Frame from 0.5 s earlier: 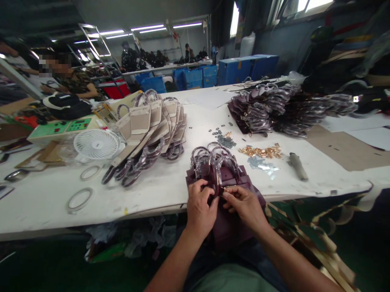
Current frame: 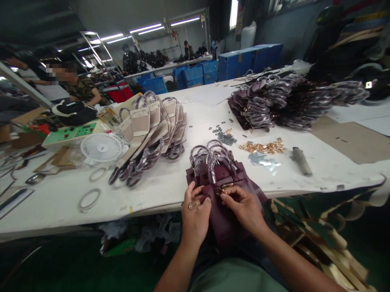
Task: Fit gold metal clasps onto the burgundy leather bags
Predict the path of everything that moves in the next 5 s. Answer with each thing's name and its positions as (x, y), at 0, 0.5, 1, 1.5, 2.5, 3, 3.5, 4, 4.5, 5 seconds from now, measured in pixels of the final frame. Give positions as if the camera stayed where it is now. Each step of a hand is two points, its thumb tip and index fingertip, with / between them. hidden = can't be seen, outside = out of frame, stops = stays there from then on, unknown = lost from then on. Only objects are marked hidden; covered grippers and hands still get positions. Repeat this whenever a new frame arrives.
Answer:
burgundy leather bag: (225, 203) (228, 207) (225, 205) (227, 203) (227, 198) (226, 199) (230, 192) (232, 195) (235, 202) (241, 196)
small gold metal clasp: (222, 191) (217, 195) (215, 194) (213, 192) (215, 187) (212, 183) (212, 187) (212, 187) hidden hidden
small gold metal clasp: hidden hidden hidden hidden hidden hidden hidden (246, 141) (247, 153) (248, 169)
left hand: (209, 197)/(196, 183) (210, 199)/(208, 191) (211, 199)/(211, 192) (209, 190)/(209, 187) (211, 189)/(214, 185) (208, 185)/(209, 182) (213, 187)/(208, 179) (209, 193)/(207, 179) (249, 190)/(253, 186) (251, 195)/(256, 195)
right hand: (222, 195)/(224, 195) (220, 200)/(220, 202) (215, 199)/(217, 192) (216, 196)/(214, 194) (216, 191)/(215, 190) (212, 186)/(216, 186) (243, 146)/(244, 144) (247, 142)/(245, 143) (247, 195)/(242, 201) (256, 191)/(246, 201)

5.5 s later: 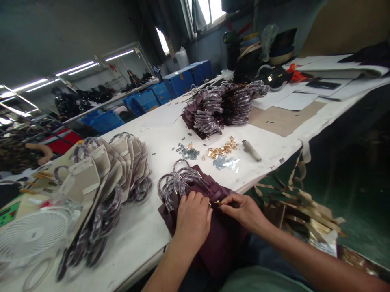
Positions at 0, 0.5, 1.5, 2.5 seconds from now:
small gold metal clasp: (218, 204) (218, 198) (216, 185) (225, 200)
left hand: (209, 208)/(209, 205) (216, 196)/(213, 181) (215, 198)/(208, 191) (225, 195)/(209, 193)
right hand: (221, 206)/(222, 208) (217, 210)/(215, 211) (219, 190)/(220, 191) (224, 201)/(224, 200)

